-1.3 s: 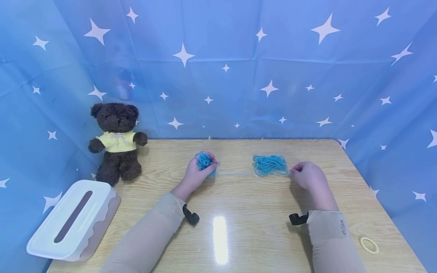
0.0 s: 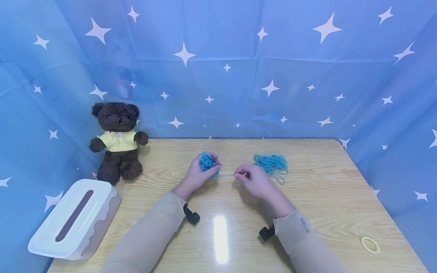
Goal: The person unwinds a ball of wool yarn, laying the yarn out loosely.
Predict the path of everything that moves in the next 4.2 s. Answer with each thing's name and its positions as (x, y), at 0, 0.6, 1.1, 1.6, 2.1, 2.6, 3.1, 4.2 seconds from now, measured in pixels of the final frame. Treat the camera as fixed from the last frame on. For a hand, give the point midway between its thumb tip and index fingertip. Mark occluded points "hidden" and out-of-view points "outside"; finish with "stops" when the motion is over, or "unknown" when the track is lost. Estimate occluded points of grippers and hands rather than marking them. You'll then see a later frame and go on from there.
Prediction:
right hand: (240, 176) (277, 166) (296, 169) unknown

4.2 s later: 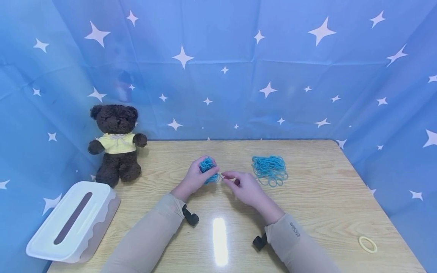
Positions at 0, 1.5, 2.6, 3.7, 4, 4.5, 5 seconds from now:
right hand: (229, 178) (294, 170) (229, 178) (292, 171) (297, 174) (275, 161) (232, 173)

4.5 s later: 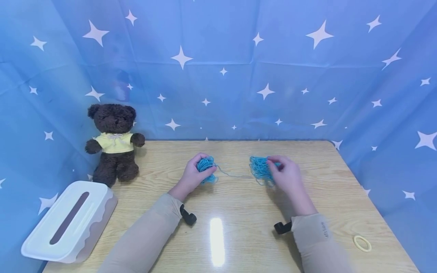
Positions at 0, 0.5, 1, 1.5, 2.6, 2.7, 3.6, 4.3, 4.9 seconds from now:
right hand: (272, 161) (230, 173) (248, 172) (283, 167) (254, 168) (243, 169) (262, 166) (289, 172) (279, 169)

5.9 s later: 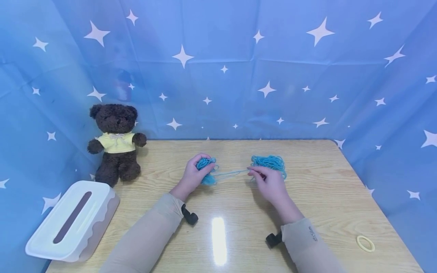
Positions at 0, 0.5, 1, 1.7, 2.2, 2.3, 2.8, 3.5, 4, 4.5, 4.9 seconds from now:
right hand: (255, 169) (285, 167) (300, 171) (246, 181) (250, 178) (257, 175) (293, 171) (278, 169) (226, 177) (256, 173) (286, 169)

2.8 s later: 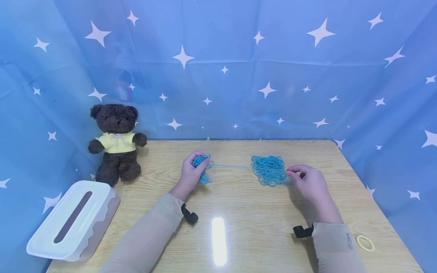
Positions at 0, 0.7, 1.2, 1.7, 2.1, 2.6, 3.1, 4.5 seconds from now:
right hand: (293, 171) (278, 169) (226, 177) (256, 173) (287, 169) (293, 172) (238, 173) (226, 173)

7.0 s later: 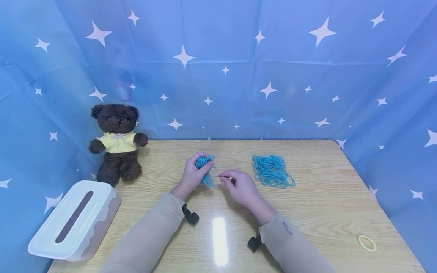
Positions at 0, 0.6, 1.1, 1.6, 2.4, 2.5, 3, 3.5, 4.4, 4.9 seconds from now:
right hand: (226, 178) (271, 174) (288, 174) (294, 176) (225, 181) (224, 182) (242, 180) (279, 176) (289, 180) (236, 176)

